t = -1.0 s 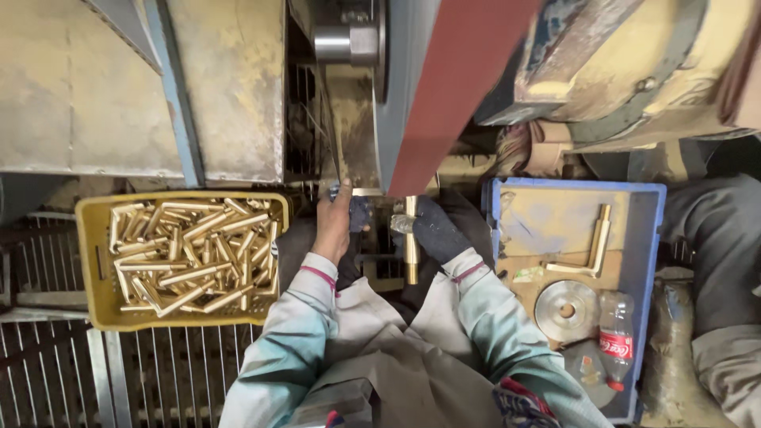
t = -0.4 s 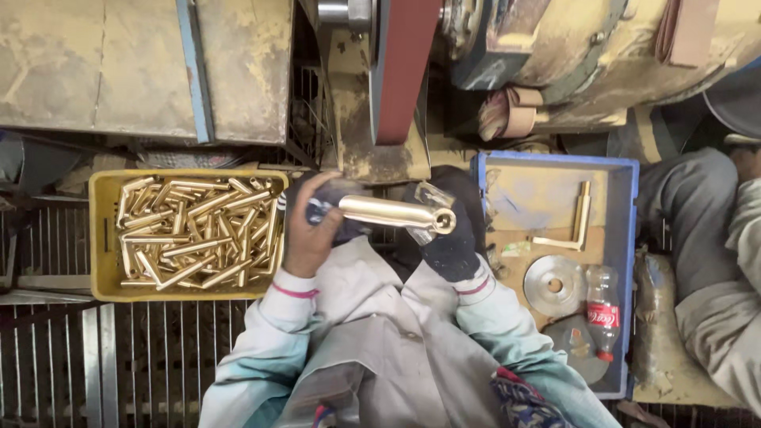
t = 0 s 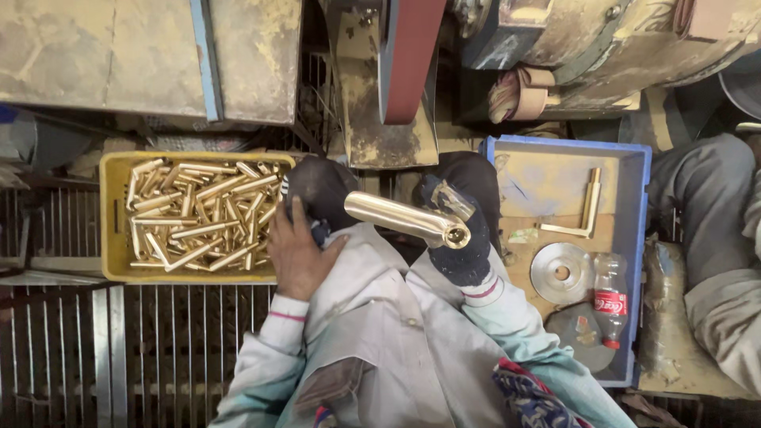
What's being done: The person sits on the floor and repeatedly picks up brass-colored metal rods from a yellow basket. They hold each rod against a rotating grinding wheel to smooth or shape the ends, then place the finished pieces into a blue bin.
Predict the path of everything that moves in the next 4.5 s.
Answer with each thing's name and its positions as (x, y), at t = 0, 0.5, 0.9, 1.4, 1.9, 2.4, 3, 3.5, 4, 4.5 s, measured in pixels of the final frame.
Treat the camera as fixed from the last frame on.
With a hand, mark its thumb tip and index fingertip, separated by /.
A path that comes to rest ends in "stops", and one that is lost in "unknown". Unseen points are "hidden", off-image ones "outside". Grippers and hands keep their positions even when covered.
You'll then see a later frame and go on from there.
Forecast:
L-shaped brass handle: (410, 220) (411, 230) (415, 226) (433, 215) (426, 200) (439, 168) (429, 156) (416, 152) (418, 156) (441, 159)
dark blue cloth pad: (312, 226) (315, 208) (303, 198) (314, 217) (386, 193) (397, 171) (386, 162) (377, 158) (378, 159) (398, 161)
left hand: (344, 234)/(296, 195) (345, 228)/(339, 210) (317, 200)/(298, 176) (334, 233)/(317, 199) (397, 200)/(392, 169) (405, 158)/(409, 149) (393, 145)/(397, 143) (382, 138)/(386, 139) (382, 139)/(387, 142) (402, 143)/(406, 139)
right hand: (423, 219)/(444, 188) (433, 232)/(457, 203) (434, 232)/(458, 201) (437, 228)/(460, 197) (435, 222)/(454, 190) (435, 190)/(456, 171) (420, 174)/(437, 156) (409, 168)/(424, 152) (409, 168)/(423, 157) (427, 171)/(442, 163)

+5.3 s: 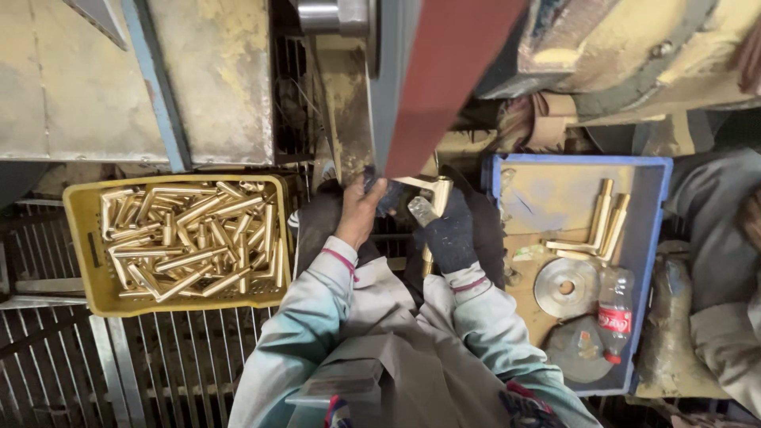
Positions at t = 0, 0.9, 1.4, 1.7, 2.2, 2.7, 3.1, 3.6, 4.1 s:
L-shaped brass handle: (432, 187) (410, 187) (440, 183) (476, 235) (458, 304) (453, 265) (447, 206) (431, 188) (436, 185)
dark blue cloth pad: (384, 194) (363, 187) (393, 187) (414, 224) (381, 306) (386, 261) (395, 208) (383, 196) (390, 193)
left hand: (388, 169)/(393, 169) (365, 165)/(369, 165) (400, 163)/(402, 159) (428, 236)/(422, 200) (405, 332)/(383, 284) (401, 280)/(394, 232) (401, 195)/(407, 185) (386, 172)/(390, 173) (391, 169)/(395, 162)
right hand: (415, 204)/(426, 198) (390, 195)/(402, 192) (424, 203)/(432, 189) (471, 257)/(491, 222) (461, 299)/(471, 253) (454, 284)/(477, 247) (438, 235)/(456, 203) (419, 207)/(432, 192) (421, 203)/(433, 187)

